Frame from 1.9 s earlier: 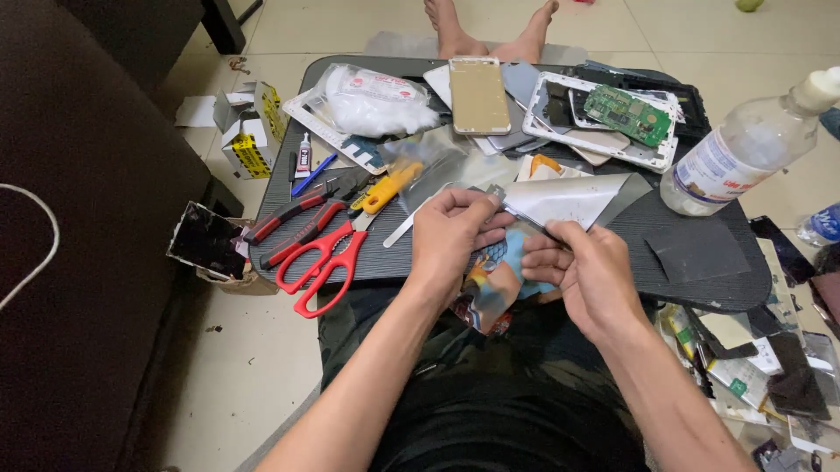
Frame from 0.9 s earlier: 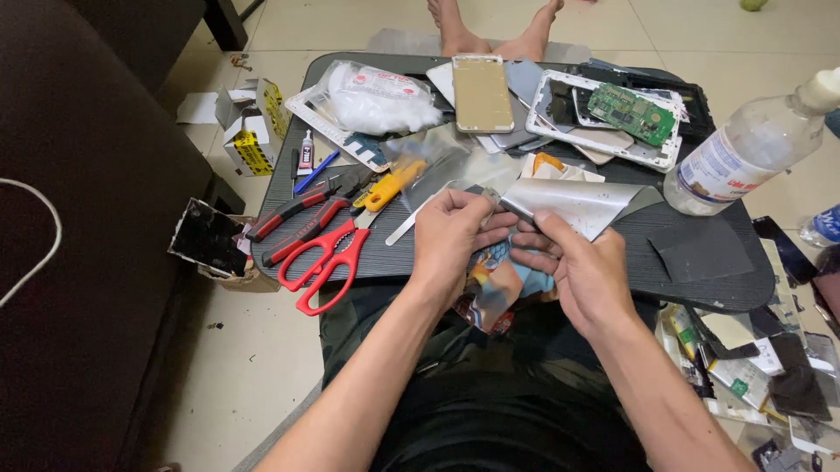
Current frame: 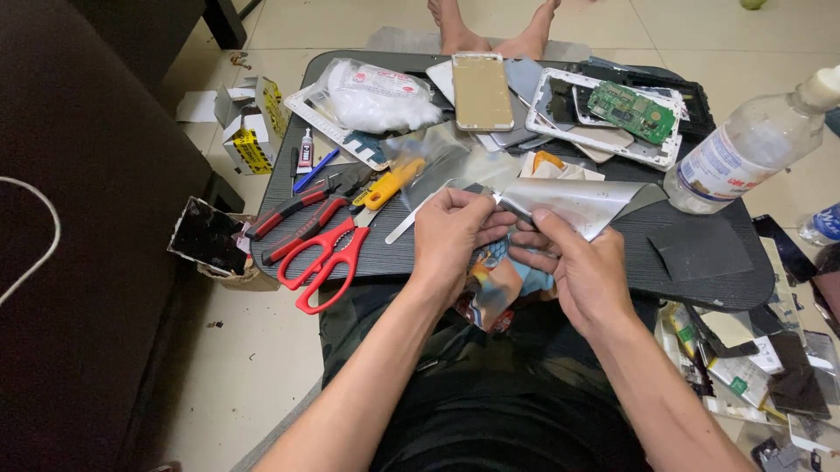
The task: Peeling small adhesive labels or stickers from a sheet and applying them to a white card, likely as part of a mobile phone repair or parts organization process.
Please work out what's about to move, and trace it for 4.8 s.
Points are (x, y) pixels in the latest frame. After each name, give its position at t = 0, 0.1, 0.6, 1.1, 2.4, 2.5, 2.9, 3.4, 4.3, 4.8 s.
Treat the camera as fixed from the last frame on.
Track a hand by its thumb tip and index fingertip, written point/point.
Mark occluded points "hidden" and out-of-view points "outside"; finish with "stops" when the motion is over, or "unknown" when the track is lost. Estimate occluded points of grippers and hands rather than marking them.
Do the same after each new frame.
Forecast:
translucent silvery film sheet: (577, 205) (577, 205) (577, 204) (564, 209) (515, 264) (508, 265) (527, 277) (517, 273) stops
small metal razor blade: (491, 195) (491, 195) (489, 195) (485, 190) (520, 208) (522, 214) (535, 200) (533, 189) stops
left hand: (491, 203)/(488, 205) (490, 203)/(487, 205) (485, 201)/(482, 202) (476, 195)/(472, 196) (510, 206)/(508, 210) (515, 211)/(513, 215) (519, 204)/(518, 201) (519, 195)/(520, 189) (520, 202)/(517, 196) (518, 197)/(515, 194)
right hand: (536, 212)/(538, 208) (536, 213)/(538, 208) (530, 216)/(527, 221) (548, 231)/(543, 259) (535, 205)/(533, 194) (530, 216)/(524, 197) (554, 234)/(539, 229) (542, 212)/(543, 227) (543, 207)/(536, 205) (545, 208)/(538, 205)

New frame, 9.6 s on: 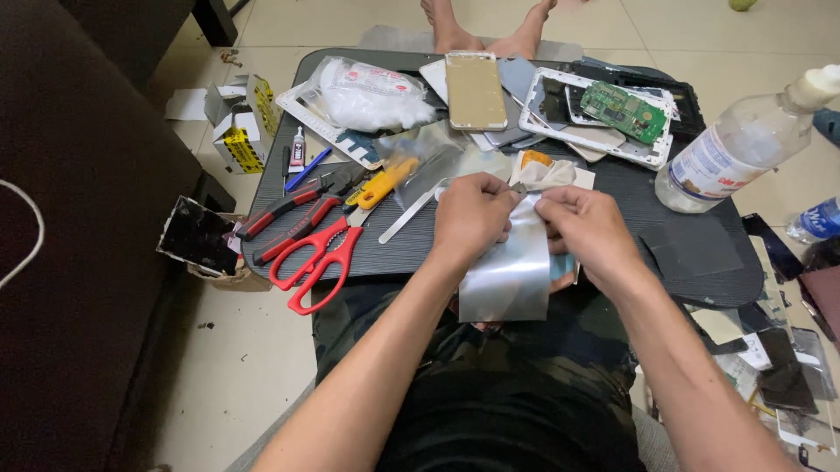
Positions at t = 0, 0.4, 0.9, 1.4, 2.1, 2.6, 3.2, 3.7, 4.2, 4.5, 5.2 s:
translucent silvery film sheet: (509, 265) (512, 264) (513, 256) (512, 238) (504, 248) (498, 249) (493, 251) stops
left hand: (509, 199)/(507, 196) (506, 200)/(505, 195) (510, 183)/(511, 180) (528, 196)/(524, 192) (512, 210)/(508, 207) (508, 209)/(508, 208) (507, 209)/(508, 209) (505, 206)/(503, 204) (506, 200)/(502, 203) (511, 204)/(504, 206) (510, 190)/(507, 193)
right hand: (540, 205)/(537, 205) (538, 195)/(534, 202) (549, 191)/(543, 201) (553, 223)/(548, 234) (544, 232)/(543, 246) (546, 233)/(544, 246) (545, 235)/(542, 245) (544, 234)/(542, 244) (544, 234)/(542, 244) (545, 234)/(542, 242) (557, 212)/(543, 222)

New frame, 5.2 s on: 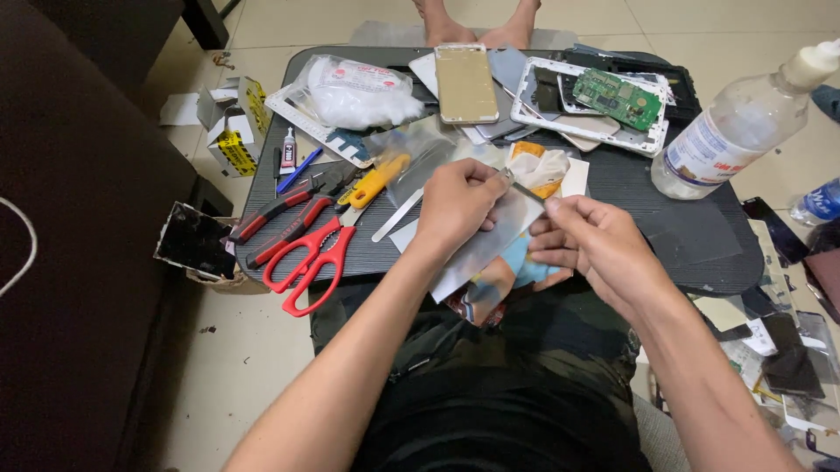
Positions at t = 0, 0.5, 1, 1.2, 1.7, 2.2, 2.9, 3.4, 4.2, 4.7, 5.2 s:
translucent silvery film sheet: (483, 244) (478, 251) (488, 256) (489, 260) (491, 258) (528, 273) (492, 292) (487, 286) (470, 274) (455, 267) (444, 255)
small metal razor blade: (507, 176) (499, 161) (519, 182) (520, 185) (504, 173) (531, 180) stops
left hand: (500, 184)/(499, 186) (493, 169)/(497, 171) (504, 182)/(507, 170) (508, 186)/(508, 187) (495, 172)/(496, 176) (523, 181)/(518, 169) (518, 233)/(508, 206) (496, 214)/(497, 204) (493, 217)/(497, 218) (491, 220)/(494, 219) (491, 221)/(487, 227)
right hand: (549, 203)/(535, 214) (518, 210)/(518, 208) (535, 200)/(527, 187) (531, 199)/(526, 188) (537, 196)/(532, 195) (552, 241)/(543, 248) (517, 206)/(507, 210) (519, 214)/(510, 204) (513, 220)/(498, 207) (515, 226)/(501, 215) (511, 232)/(499, 225)

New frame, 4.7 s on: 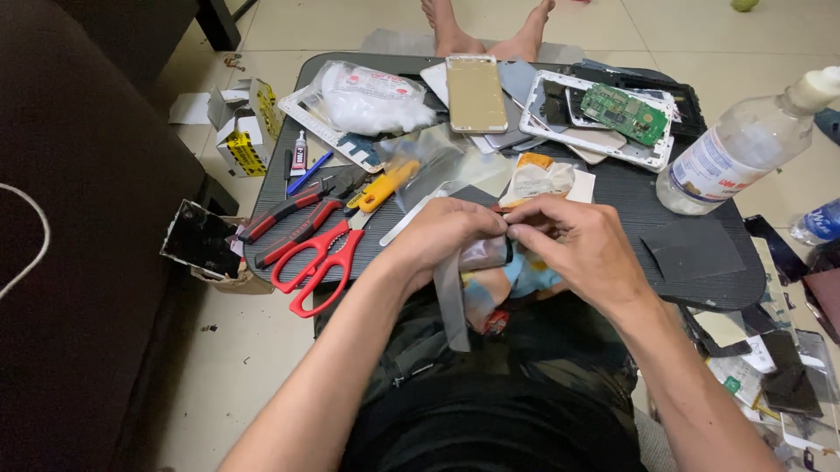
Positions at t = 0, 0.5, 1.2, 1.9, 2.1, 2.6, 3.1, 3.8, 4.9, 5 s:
translucent silvery film sheet: (462, 271) (452, 260) (446, 260) (444, 258) (443, 259) (445, 257) (449, 255) (457, 255) (467, 245) (468, 245)
left hand: (500, 226)/(502, 226) (499, 227)/(495, 233) (495, 230)/(490, 234) (492, 230)/(486, 233) (489, 229)/(484, 231) (492, 227)/(485, 229) (493, 225)/(486, 223) (490, 220)/(492, 221) (484, 190)/(489, 188) (486, 191)/(490, 188)
right hand: (524, 233)/(510, 222) (520, 239)/(508, 232) (510, 241)/(506, 233) (499, 240)/(507, 234) (512, 241)/(503, 227) (507, 242)/(506, 232) (511, 238)/(501, 209) (514, 239)/(517, 230) (541, 258)/(543, 249) (551, 226)/(548, 237)

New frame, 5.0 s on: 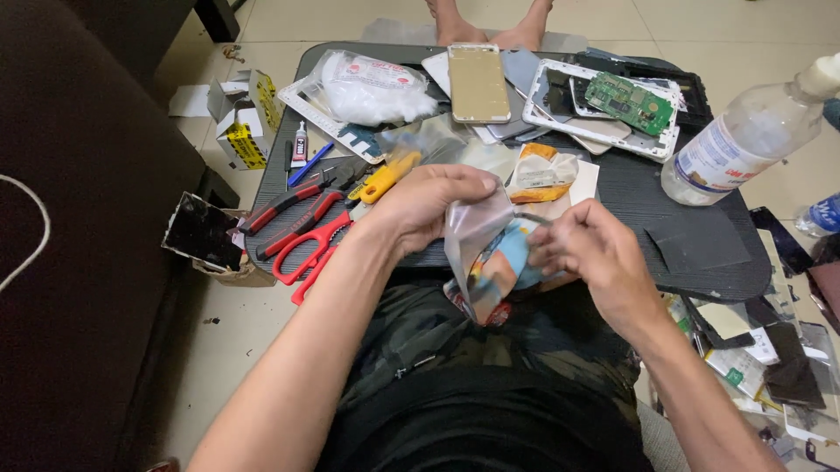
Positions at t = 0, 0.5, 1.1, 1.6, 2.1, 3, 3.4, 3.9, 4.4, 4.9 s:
translucent silvery film sheet: (470, 237) (472, 240) (439, 237) (436, 221) (446, 183) (433, 189) stops
small metal razor blade: (534, 177) (534, 177) (534, 177) (534, 177) (534, 177) (542, 170) (524, 160) (542, 215) (533, 222) (519, 224)
thin black adhesive strip: (532, 219) (523, 219) (514, 219) (540, 227) (557, 214) (572, 195) (562, 188) (531, 188) (518, 200) (518, 207)
colorful patterned cloth: (513, 249) (513, 249) (513, 249) (513, 249) (513, 249) (513, 249) (528, 241) (520, 253) stops
left hand: (488, 184)/(492, 181) (491, 187)/(490, 177) (457, 174)/(451, 166) (431, 157)/(436, 156) (400, 119)/(399, 100) (525, 177)/(528, 172) (513, 168)/(517, 158) (527, 212)/(529, 211) (519, 217)/(522, 218) (512, 210)/(516, 214)
right hand: (554, 218)/(550, 230) (523, 202)/(511, 235) (529, 223)/(516, 249) (565, 243)/(557, 269) (573, 236)/(557, 252) (580, 216)/(561, 224) (571, 216)/(550, 217) (552, 223)/(532, 226) (546, 230)/(528, 241) (545, 231)/(529, 245)

